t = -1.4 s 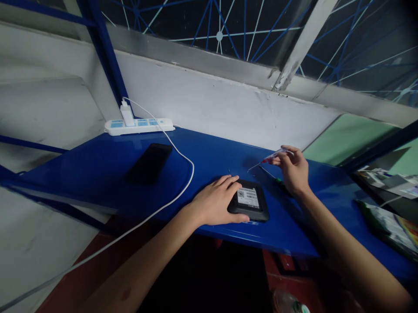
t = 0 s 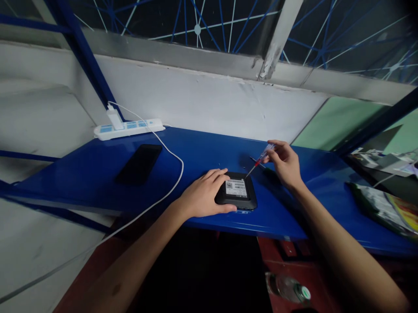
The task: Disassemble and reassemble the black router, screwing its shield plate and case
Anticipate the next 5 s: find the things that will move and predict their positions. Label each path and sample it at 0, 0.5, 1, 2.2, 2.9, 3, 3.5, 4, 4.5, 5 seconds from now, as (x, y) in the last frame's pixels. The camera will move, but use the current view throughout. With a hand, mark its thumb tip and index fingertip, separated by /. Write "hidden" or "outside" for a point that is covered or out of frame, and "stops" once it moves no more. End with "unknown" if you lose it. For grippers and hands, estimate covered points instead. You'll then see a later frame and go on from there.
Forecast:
screwdriver with clear and red handle: (260, 160) (263, 154) (264, 153) (254, 172) (252, 154) (244, 157) (240, 158) (242, 166) stops
left hand: (236, 211)/(231, 180) (236, 210)/(232, 180) (235, 208)/(230, 180) (233, 204)/(228, 178) (234, 206)/(227, 178) (234, 206)/(227, 178) (234, 205)/(224, 179) stops
right hand: (267, 149)/(268, 143) (270, 148)/(273, 140) (270, 148)/(273, 140) (257, 158)/(253, 151) (262, 150)/(267, 147) (253, 155)/(259, 151) (249, 157)/(255, 153) (254, 155)/(255, 150) (252, 159)/(252, 153) (253, 158)/(252, 153)

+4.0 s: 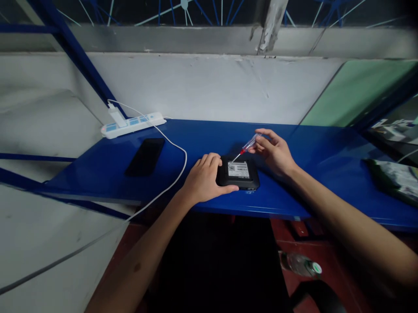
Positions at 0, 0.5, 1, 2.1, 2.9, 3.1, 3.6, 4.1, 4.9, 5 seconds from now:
screwdriver with clear and red handle: (244, 150) (242, 153) (242, 153) (266, 139) (263, 140) stops
left hand: (237, 188)/(224, 168) (236, 188)/(224, 168) (236, 188)/(224, 168) (236, 186)/(227, 157) stops
right hand: (255, 138)/(256, 132) (253, 141)/(253, 136) (254, 140)/(253, 136) (276, 125)/(280, 117) (271, 129)/(273, 120) (269, 130)/(269, 121) (273, 127)/(270, 120) (272, 127)/(268, 119) (275, 129)/(271, 114) (276, 129)/(272, 114)

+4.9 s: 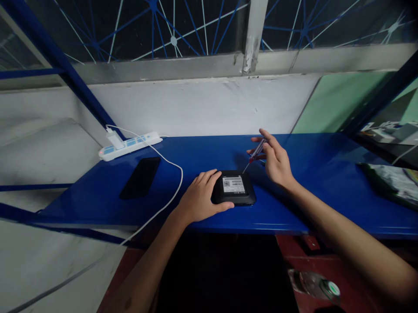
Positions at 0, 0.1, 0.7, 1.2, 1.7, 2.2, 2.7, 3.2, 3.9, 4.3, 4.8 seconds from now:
screwdriver with clear and red handle: (254, 156) (254, 156) (253, 155) (253, 159) (252, 158) (253, 157) (253, 162) (251, 164) stops
left hand: (233, 205)/(224, 173) (233, 205)/(224, 173) (233, 204)/(223, 173) (233, 205)/(223, 173) (233, 208)/(223, 173) (233, 206)/(224, 174) (230, 198)/(220, 171) stops
right hand: (264, 143)/(259, 130) (265, 143)/(260, 129) (263, 143)/(259, 131) (260, 144)/(255, 135) (258, 145)/(257, 132) (255, 149)/(261, 130) (253, 151)/(254, 138) (250, 154)/(252, 140) (253, 150)/(251, 140) (258, 148)/(249, 137) (259, 148)/(250, 136)

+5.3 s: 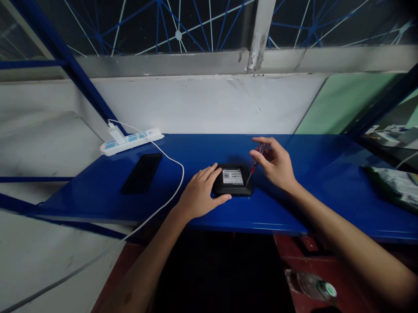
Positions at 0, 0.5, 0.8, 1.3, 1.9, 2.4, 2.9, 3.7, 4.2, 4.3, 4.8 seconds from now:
screwdriver with clear and red handle: (254, 164) (253, 165) (253, 164) (254, 164) (253, 163) (241, 164) stops
right hand: (251, 153)/(252, 140) (252, 153)/(251, 140) (261, 148)/(252, 139) (255, 149)/(253, 141) (254, 151)/(253, 139) (249, 156)/(251, 146) (245, 160)/(247, 150) (246, 160)/(243, 148) (246, 159)/(243, 149) (248, 158)/(243, 145) (247, 158)/(243, 151)

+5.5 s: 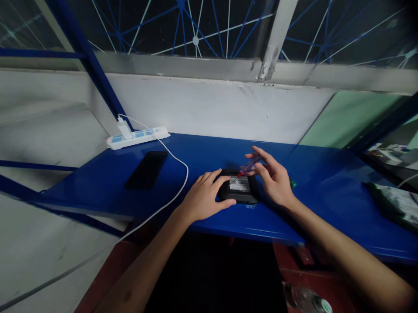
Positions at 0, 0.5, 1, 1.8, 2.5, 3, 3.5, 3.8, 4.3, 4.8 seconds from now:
screwdriver with clear and red handle: (246, 169) (246, 169) (251, 168) (267, 158) (265, 160) stops
right hand: (256, 164)/(252, 148) (255, 164)/(252, 151) (259, 158)/(262, 149) (276, 148)/(277, 138) (269, 149)/(273, 144) (270, 149)/(273, 144) (273, 147)/(271, 142) stops

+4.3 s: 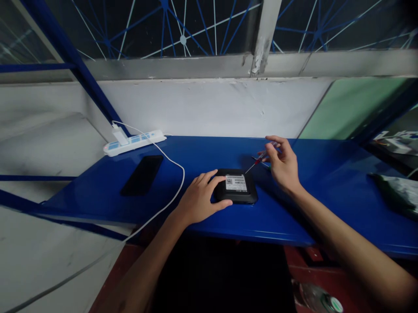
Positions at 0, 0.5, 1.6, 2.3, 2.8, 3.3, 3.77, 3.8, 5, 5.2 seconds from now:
screwdriver with clear and red handle: (260, 159) (259, 158) (260, 158) (257, 164) stops
left hand: (230, 202)/(226, 179) (230, 201)/(226, 179) (231, 204)/(226, 179) (227, 194)/(222, 173) (227, 194)/(221, 172) (228, 193)/(218, 172) (227, 193)/(219, 173) (227, 193)/(219, 173) (223, 192)/(217, 185) (222, 192)/(217, 186)
right hand: (267, 145)/(266, 138) (268, 146)/(267, 137) (267, 145)/(267, 137) (259, 152)/(262, 141) (259, 152)/(262, 143) (259, 152)/(260, 143) stops

